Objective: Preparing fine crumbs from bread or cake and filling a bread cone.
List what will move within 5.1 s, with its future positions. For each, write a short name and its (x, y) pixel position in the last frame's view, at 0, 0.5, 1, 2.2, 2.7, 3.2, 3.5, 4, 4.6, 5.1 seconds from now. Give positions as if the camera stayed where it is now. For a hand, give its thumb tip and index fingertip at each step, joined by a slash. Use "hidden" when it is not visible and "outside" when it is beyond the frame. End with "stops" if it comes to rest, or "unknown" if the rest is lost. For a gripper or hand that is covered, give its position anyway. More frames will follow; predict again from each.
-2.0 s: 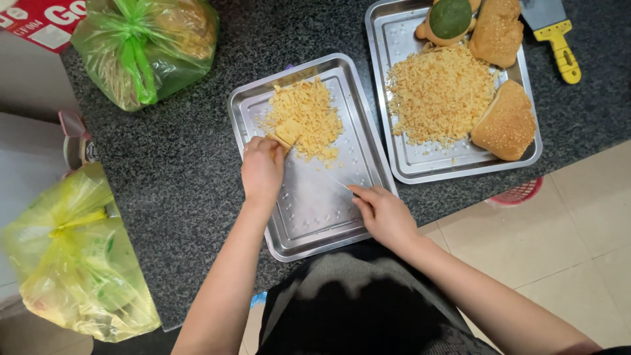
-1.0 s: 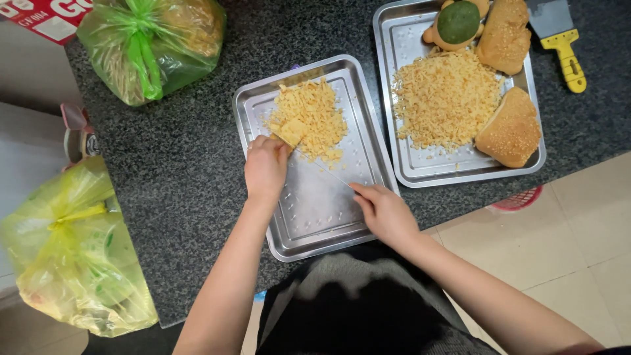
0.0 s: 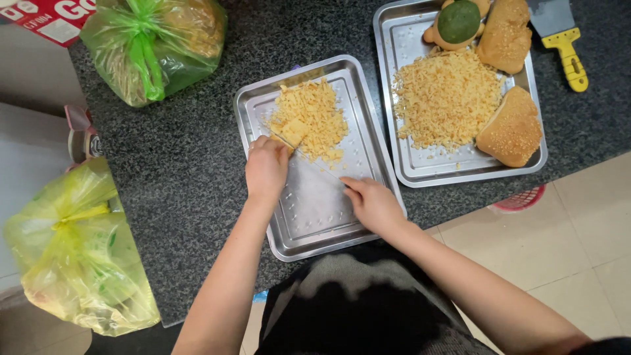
right hand: (347, 191)/(342, 182) (352, 196)/(346, 185) (341, 186)/(334, 176) (354, 194)/(348, 183) (348, 191)/(341, 181) (341, 189)/(334, 179) (352, 196)/(345, 186) (355, 202)/(348, 191) (355, 201)/(347, 190) (340, 190)/(333, 179)

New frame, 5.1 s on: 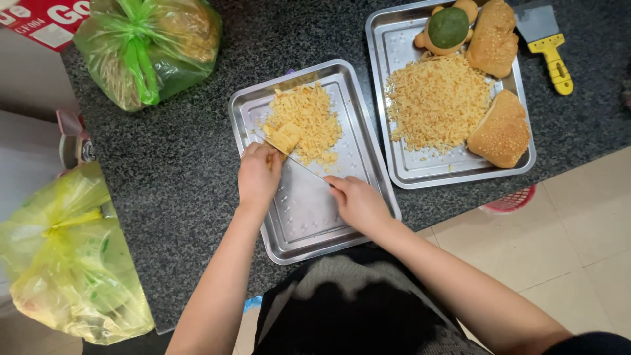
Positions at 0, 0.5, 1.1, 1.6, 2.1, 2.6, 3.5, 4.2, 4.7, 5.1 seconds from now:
long thin knife: (307, 169) (311, 171) (316, 173) (309, 173) (310, 171) (315, 173) (320, 177) (317, 173) stops
right hand: (334, 191)/(327, 181) (338, 194)/(331, 184) (344, 200)/(338, 189) (335, 197)/(329, 187) (336, 196)/(331, 187) (345, 199)/(339, 188) (349, 203)/(342, 192) (345, 200)/(340, 188) (336, 196)/(330, 186) (340, 200)/(334, 190)

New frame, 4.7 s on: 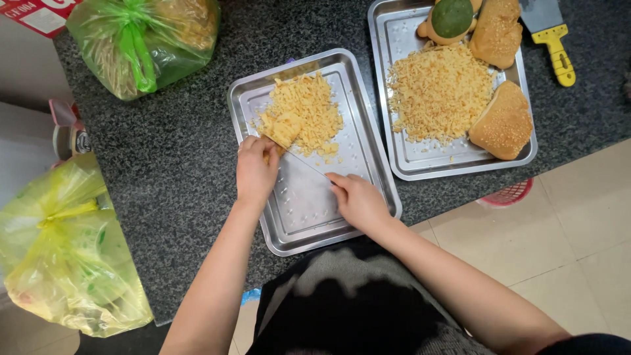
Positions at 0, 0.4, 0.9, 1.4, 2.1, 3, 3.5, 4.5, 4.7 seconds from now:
long thin knife: (309, 164) (310, 166) (310, 167) (321, 176) (315, 168) (317, 173) (314, 172) (310, 170) (319, 179)
right hand: (333, 188)/(327, 177) (337, 192)/(331, 182) (335, 190)/(329, 180) (351, 203)/(344, 191) (344, 195)/(338, 184) (345, 200)/(339, 189) (343, 199)/(336, 188) (336, 193)/(330, 183) (347, 203)/(340, 192)

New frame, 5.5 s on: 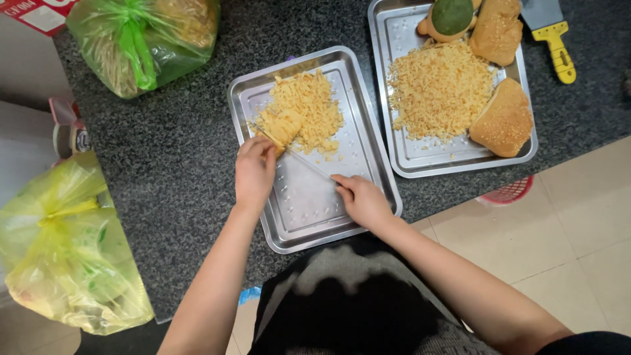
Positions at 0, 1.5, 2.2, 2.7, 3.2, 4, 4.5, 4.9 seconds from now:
right hand: (340, 190)/(333, 180) (341, 194)/(334, 184) (347, 199)/(340, 189) (337, 195)/(330, 185) (340, 195)/(334, 185) (347, 203)/(340, 192) (340, 197)/(333, 186) (346, 198)/(338, 187)

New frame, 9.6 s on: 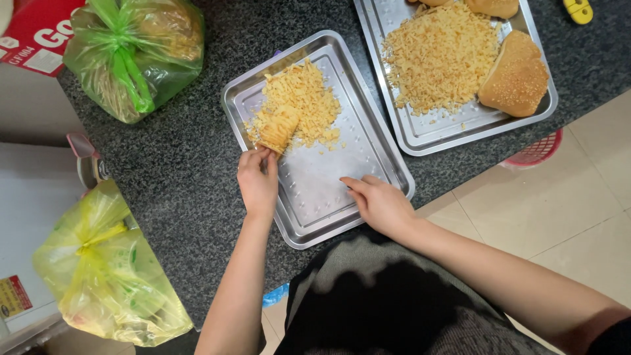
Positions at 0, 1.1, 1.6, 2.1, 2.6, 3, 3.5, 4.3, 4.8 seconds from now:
left hand: (273, 156)/(270, 152) (273, 153)/(252, 149) (269, 150)/(254, 148) (269, 150)/(256, 149) stops
right hand: (353, 194)/(343, 183) (351, 187)/(342, 177) (352, 189)/(343, 178) (360, 196)/(350, 185) (362, 197)/(353, 186) (353, 189)/(344, 180) (342, 185)/(332, 176) (358, 197)/(349, 186) (358, 196)/(348, 185)

